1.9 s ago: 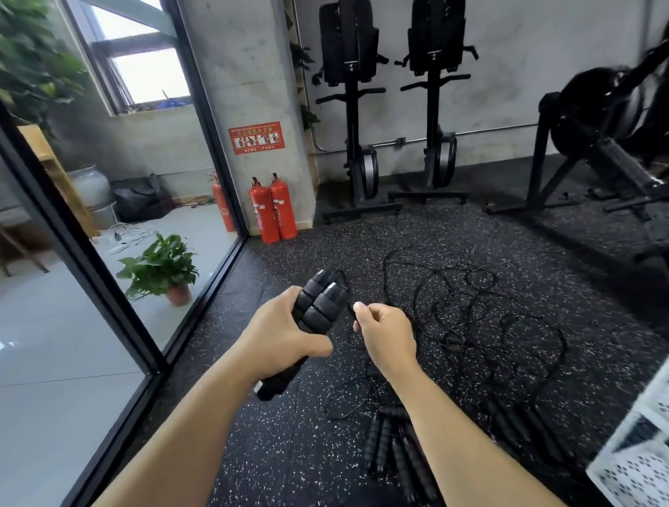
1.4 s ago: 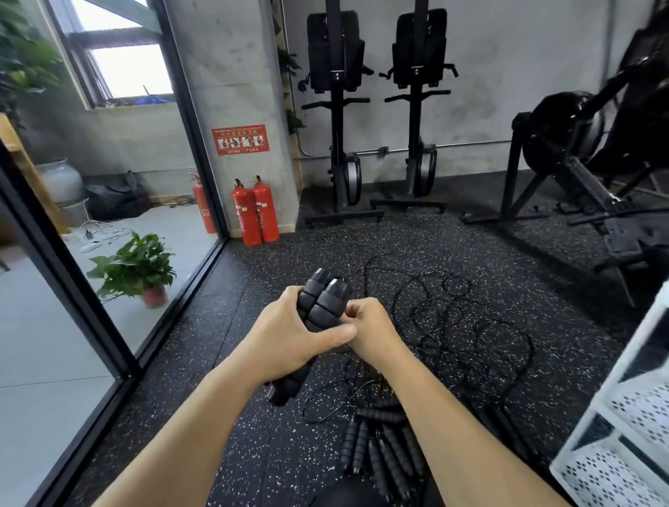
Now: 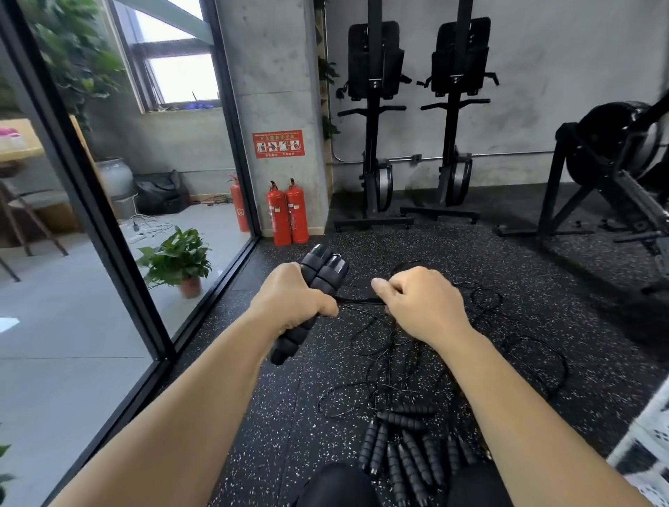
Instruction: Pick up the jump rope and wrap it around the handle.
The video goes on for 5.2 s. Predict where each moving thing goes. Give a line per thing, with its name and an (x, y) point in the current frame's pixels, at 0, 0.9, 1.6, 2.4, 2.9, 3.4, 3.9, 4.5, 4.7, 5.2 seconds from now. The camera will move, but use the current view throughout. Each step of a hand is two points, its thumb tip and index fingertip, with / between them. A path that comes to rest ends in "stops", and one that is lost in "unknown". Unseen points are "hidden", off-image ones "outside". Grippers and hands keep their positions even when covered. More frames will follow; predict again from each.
black jump rope with foam handles: (316, 291) (368, 307) (345, 284) (371, 279) (343, 269) (371, 290) (385, 300) (376, 273) (351, 259) (340, 260)
left hand: (341, 311)/(318, 294) (361, 315)/(363, 292) (355, 319)/(339, 292) (394, 287)/(358, 277) (362, 276)/(324, 267) (384, 314)/(361, 263) (396, 339)/(379, 290) (379, 315)/(377, 282) (361, 292)/(347, 277) (350, 281)/(325, 267)
right hand: (375, 274)/(395, 307) (355, 247)/(390, 275) (362, 292)/(365, 313) (386, 275)/(375, 294) (385, 286)/(406, 315) (355, 229)/(395, 256) (373, 234)/(411, 257) (399, 271)/(399, 292) (391, 272)/(388, 300) (379, 274)/(395, 301)

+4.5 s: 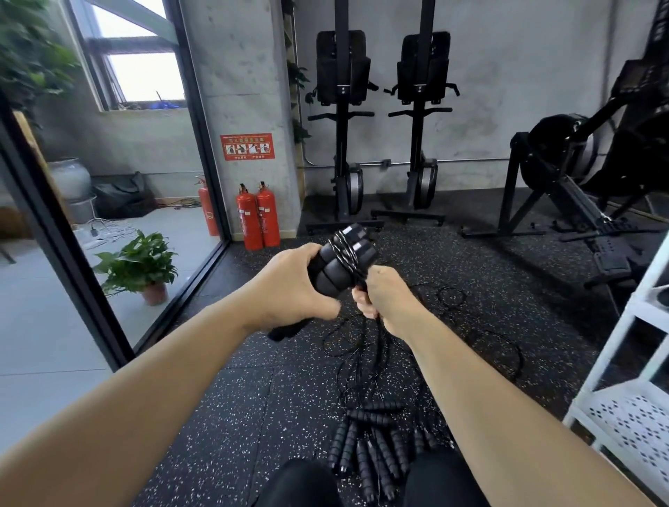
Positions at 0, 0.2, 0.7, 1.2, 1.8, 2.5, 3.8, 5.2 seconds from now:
black jump rope with foam handles: (332, 270) (309, 257) (298, 259) (352, 297) (371, 283) (320, 266) (369, 297) (342, 269)
left hand: (333, 309)/(332, 278) (318, 289)/(305, 275) (309, 279)/(284, 266) (335, 314)/(335, 281) (355, 316)/(376, 276) (328, 299)/(316, 292) (361, 308)/(376, 277) (343, 297)/(323, 285)
right hand: (355, 269)/(355, 288) (348, 269)/(345, 297) (334, 270)/(350, 296) (344, 223)/(380, 243) (375, 272)/(374, 280) (359, 280)/(360, 312) (353, 251)/(375, 272) (361, 267)/(371, 292)

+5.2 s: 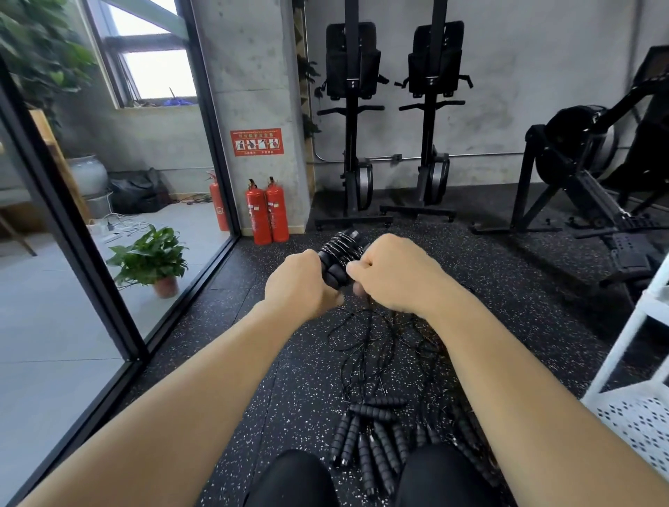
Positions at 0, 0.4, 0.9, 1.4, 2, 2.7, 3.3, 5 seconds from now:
black jump rope with foam handles: (337, 261) (370, 294) (371, 303) (397, 293) (373, 272) (354, 295) (330, 304) (347, 300)
left hand: (338, 290)/(318, 278) (351, 298)/(354, 269) (351, 306)/(361, 290) (377, 328)/(390, 267) (374, 297)/(368, 265) (357, 318)/(342, 309) (331, 325)/(317, 322) (338, 327)/(342, 301)
right hand: (353, 259)/(364, 285) (361, 234)/(391, 251) (356, 252)/(395, 265) (407, 275)/(405, 273) (381, 289)/(378, 297) (353, 301)/(362, 318) (340, 320)/(358, 337) (351, 320)/(349, 336)

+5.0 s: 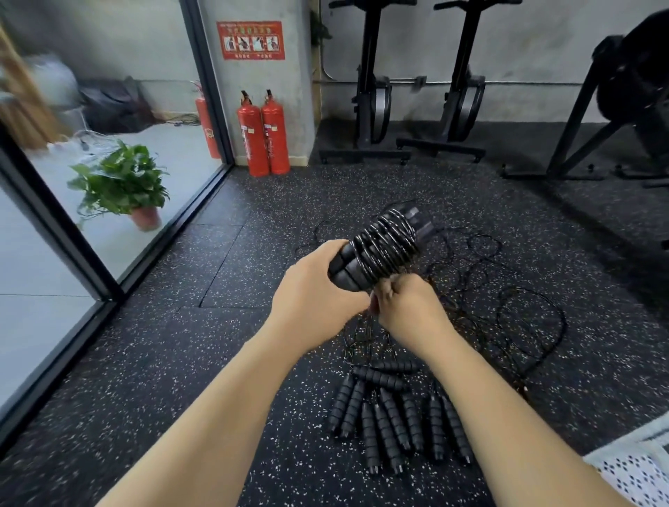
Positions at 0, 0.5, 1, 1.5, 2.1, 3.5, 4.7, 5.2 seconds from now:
black jump rope with foam handles: (374, 253) (315, 252) (365, 316) (409, 343) (362, 254) (337, 246) (325, 242) (325, 251)
left hand: (360, 298)/(367, 255) (300, 271)/(285, 269) (336, 303)/(345, 281) (379, 364)/(376, 336) (352, 311)/(358, 288) (347, 281)/(341, 288) (331, 263)/(328, 281) (332, 279)/(330, 294)
right hand: (376, 284)/(372, 308) (337, 320)/(347, 324) (358, 285)/(372, 290) (395, 300)/(392, 306) (363, 275)/(361, 297) (351, 293)/(355, 298) (325, 289)/(338, 246) (319, 298)/(336, 270)

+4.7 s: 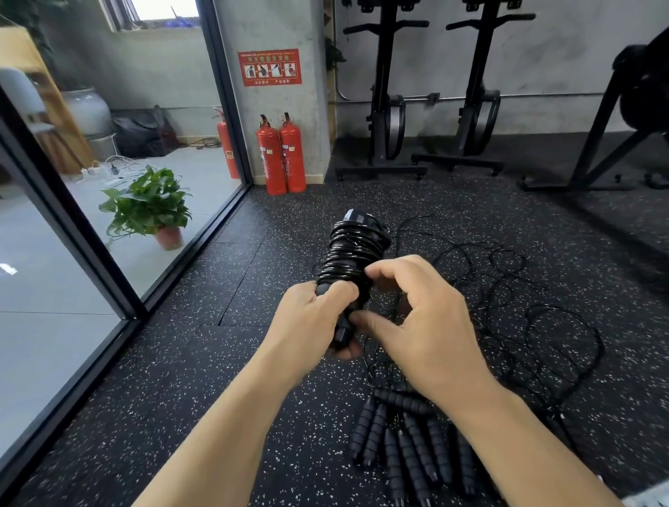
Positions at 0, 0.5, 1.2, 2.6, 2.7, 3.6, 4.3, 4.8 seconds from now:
black jump rope with foam handles: (350, 267) (350, 276) (351, 285) (345, 278) (343, 279) (376, 298) (366, 293) (390, 291)
left hand: (357, 288)/(353, 305) (358, 305)/(355, 319) (350, 317)/(353, 326) (333, 298)/(364, 325) (332, 300)/(361, 323) (369, 289)/(386, 321) (358, 277)/(379, 317) (383, 271)/(414, 314)
right hand: (351, 315)/(364, 271) (345, 324)/(363, 296) (338, 330)/(360, 313) (339, 321)/(344, 299) (341, 316)/(342, 298) (382, 301)/(395, 310) (407, 257)/(404, 291) (399, 279)/(385, 298)

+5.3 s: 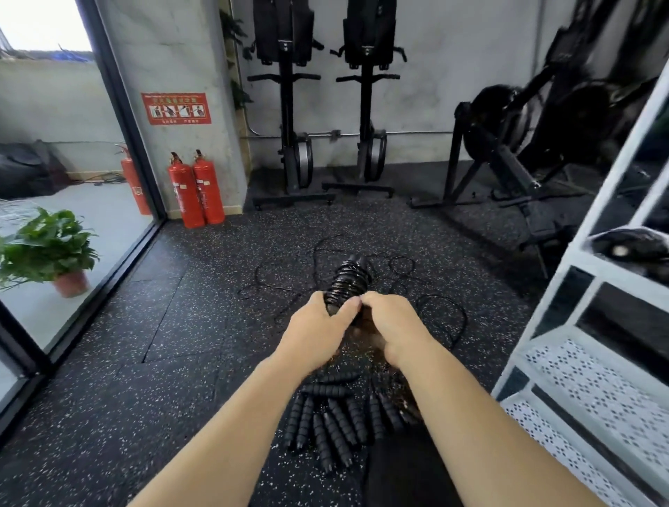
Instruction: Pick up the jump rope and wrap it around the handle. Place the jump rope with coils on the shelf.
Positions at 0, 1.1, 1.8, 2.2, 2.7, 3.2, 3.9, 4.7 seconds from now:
black jump rope with foam handles: (346, 286) outside outside outside outside outside outside hidden
left hand: (355, 294)/(337, 310) (645, 292)/(666, 298) outside outside outside outside (478, 269)/(463, 241) (301, 326)/(296, 309)
right hand: (360, 303)/(350, 309) outside/(656, 301) outside outside outside outside (545, 277)/(566, 243) (357, 331)/(350, 321)

